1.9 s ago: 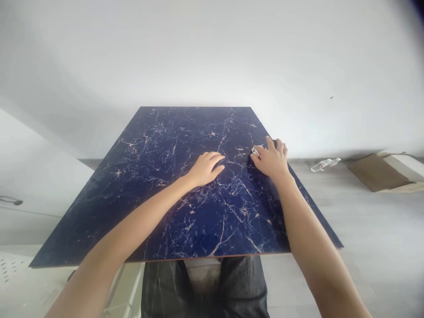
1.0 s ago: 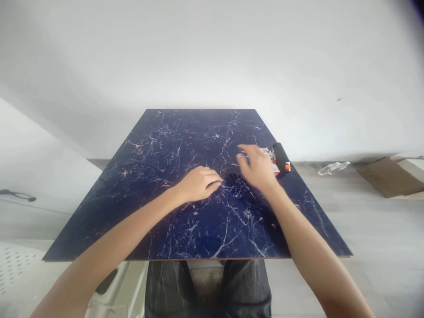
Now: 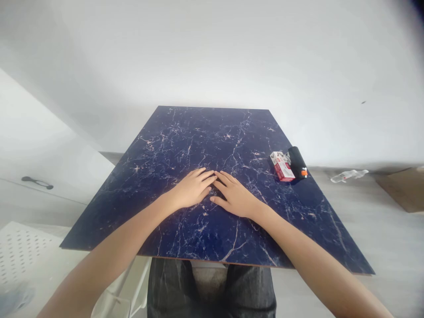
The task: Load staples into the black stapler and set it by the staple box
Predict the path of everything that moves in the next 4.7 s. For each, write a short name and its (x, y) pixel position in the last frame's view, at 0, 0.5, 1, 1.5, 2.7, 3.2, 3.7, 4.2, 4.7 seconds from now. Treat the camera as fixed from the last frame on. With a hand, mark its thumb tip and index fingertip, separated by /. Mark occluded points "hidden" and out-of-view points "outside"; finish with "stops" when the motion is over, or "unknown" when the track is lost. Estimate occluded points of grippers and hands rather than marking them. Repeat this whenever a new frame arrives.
black stapler with orange end: (297, 163) (297, 163) (297, 163) (297, 163) (297, 163) (283, 156) (219, 156) (153, 156) (154, 157)
small white box with black picture: (277, 157) (277, 157) (277, 157) (277, 157) (277, 157) (266, 153) (191, 152) (147, 150) (147, 151)
red and white staple box: (285, 170) (285, 170) (285, 170) (285, 170) hidden (270, 161) (196, 159) (140, 167) (140, 168)
left hand: (210, 188)/(217, 178) (210, 189)/(218, 178) (210, 189)/(217, 179) (210, 189)/(218, 178) (206, 178)/(211, 161) (203, 174)/(206, 155) (164, 144)/(166, 132) (149, 157)/(153, 152) (151, 166)/(156, 158)
right hand: (212, 199)/(209, 180) (213, 200)/(209, 180) (213, 199)/(209, 180) (213, 199)/(209, 180) (258, 163)/(273, 143) (263, 164)/(279, 142) (195, 164)/(200, 140) (170, 149)/(167, 138) (172, 151)/(165, 149)

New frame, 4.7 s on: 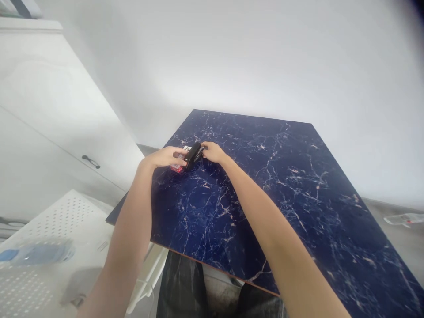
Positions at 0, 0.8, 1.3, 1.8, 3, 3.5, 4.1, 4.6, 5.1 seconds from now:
red and white staple box: (178, 164) (176, 165) (177, 167) hidden hidden hidden (176, 161) (166, 172) (191, 182)
left hand: (187, 164)/(191, 157) (187, 163)/(189, 161) (190, 167)/(190, 162) (191, 167)/(186, 165) (192, 165)/(187, 165) (192, 165)/(186, 164) (178, 166)/(182, 154) (170, 178)/(170, 170) (195, 183)/(182, 160)
right hand: (205, 153)/(198, 149) (207, 151)/(207, 149) (217, 144)/(212, 144) (215, 153)/(213, 145) (211, 165)/(206, 163) (200, 166)/(199, 169) (208, 159)/(207, 159) (207, 167)/(204, 162) (221, 179)/(208, 169)

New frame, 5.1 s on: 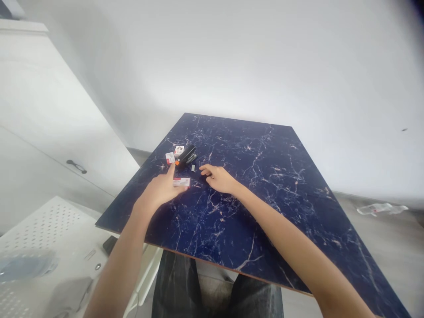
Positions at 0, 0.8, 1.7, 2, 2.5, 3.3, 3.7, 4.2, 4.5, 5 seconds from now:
black stapler with orange end: (186, 156) (186, 156) (186, 156) (186, 156) (186, 156) (187, 155) (196, 157) (226, 187) (226, 188) (225, 191)
small white box with black picture: (179, 151) (179, 151) (179, 151) (179, 151) (179, 151) (181, 149) (203, 160) (236, 176) stops
red and white staple box: (182, 182) (183, 172) (183, 172) (183, 172) (183, 172) (183, 172) (190, 177) (211, 205) stops
red and white staple box: (170, 158) (170, 158) (170, 158) (170, 158) (170, 158) hidden hidden hidden (232, 176) (231, 174)
silver strip of staples: (193, 168) (193, 168) (193, 168) (193, 168) (193, 168) (193, 168) (199, 169) (226, 202) stops
left hand: (186, 183)/(173, 162) (240, 199)/(241, 178) (237, 201)/(241, 185) (237, 201)/(240, 185) (237, 200)/(241, 185) (190, 149)/(183, 139) (197, 160)/(198, 154) (227, 194)/(236, 180) (214, 193)/(216, 188) (211, 194)/(215, 191)
right hand: (210, 178)/(198, 170) (230, 206)/(235, 174) (228, 207)/(230, 178) (228, 208)/(230, 178) (228, 208)/(230, 178) (239, 187)/(237, 171) (240, 187)/(235, 178) (238, 195)/(236, 190) (237, 194)/(238, 194) (237, 199)/(240, 200)

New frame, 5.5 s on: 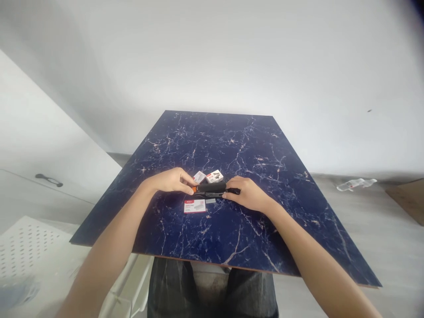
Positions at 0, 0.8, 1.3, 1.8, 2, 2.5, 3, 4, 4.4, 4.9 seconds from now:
black stapler with orange end: (210, 189) (210, 188) (208, 185) (210, 184) (210, 184) (209, 184) (210, 184) (225, 182) stops
red and white staple box: (195, 206) (195, 206) (195, 206) (195, 206) (195, 206) (195, 206) (195, 206) (195, 206) (195, 206) (205, 205)
red and white staple box: (199, 177) (199, 177) (199, 177) (199, 177) (199, 177) (199, 177) (199, 177) (196, 186) (195, 189) (213, 194)
silver strip of staples: (211, 201) (208, 201) (213, 205) (230, 187) (230, 189) (231, 189) hidden hidden hidden hidden
left hand: (194, 194)/(199, 189) (196, 193)/(197, 188) (197, 188)/(197, 183) (197, 187)/(197, 182) (197, 188)/(197, 182) (197, 189)/(198, 182) (198, 191)/(196, 189) (202, 184)/(208, 166) (189, 198)/(204, 186) (215, 203)/(218, 189)
right hand: (224, 194)/(224, 193) (215, 203)/(211, 207) (222, 203)/(218, 207) (237, 189)/(233, 193) (237, 190)/(233, 194) (243, 185)/(241, 188) (238, 194)/(233, 189) (223, 188)/(231, 185) stops

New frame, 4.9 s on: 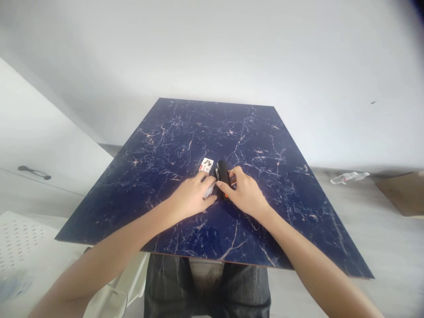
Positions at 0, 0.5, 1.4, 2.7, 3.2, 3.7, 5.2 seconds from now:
black stapler with orange end: (223, 177) (222, 178) (223, 179) (222, 179) (223, 180) (223, 180) (251, 162)
small white box with black picture: (206, 165) (206, 165) (206, 165) (206, 165) (206, 165) (210, 168) (240, 159)
red and white staple box: (200, 200) (210, 200) (211, 198) hidden hidden hidden hidden
red and white staple box: (209, 190) (210, 191) (211, 189) (211, 190) (211, 192) (211, 188) (242, 174)
left hand: (211, 198)/(214, 183) (213, 204)/(215, 186) (212, 204)/(219, 179) (209, 201)/(219, 179) (208, 202)/(219, 184) (194, 186)/(214, 170) (241, 186)/(250, 165)
right hand: (219, 183)/(228, 179) (221, 181)/(228, 181) (222, 181)/(228, 182) (222, 182)/(229, 182) (223, 181)/(230, 185) (223, 181)/(230, 185) (253, 168)/(257, 165)

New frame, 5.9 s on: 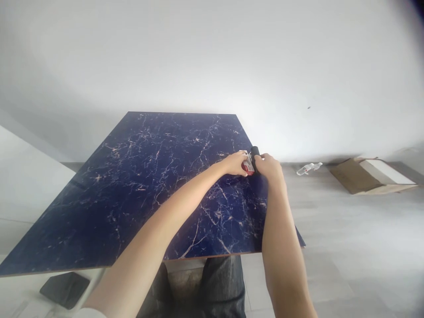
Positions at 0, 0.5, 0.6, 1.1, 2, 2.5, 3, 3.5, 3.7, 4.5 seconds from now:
left hand: (247, 175)/(249, 162) (234, 169)/(232, 156) (220, 172)/(220, 161) (177, 184)/(185, 174) (177, 184)/(184, 173) (178, 184)/(183, 175) (178, 184)/(184, 174) (178, 184)/(183, 175) (178, 184)/(184, 175) (170, 173)/(175, 168)
right hand: (257, 157)/(258, 158) (253, 145)/(255, 143) (234, 149)/(236, 144) (176, 184)/(178, 170) (178, 184)/(177, 171) (182, 185)/(177, 172) (183, 185)/(177, 172) (183, 184)/(177, 172) (182, 185)/(177, 172) (193, 170)/(192, 158)

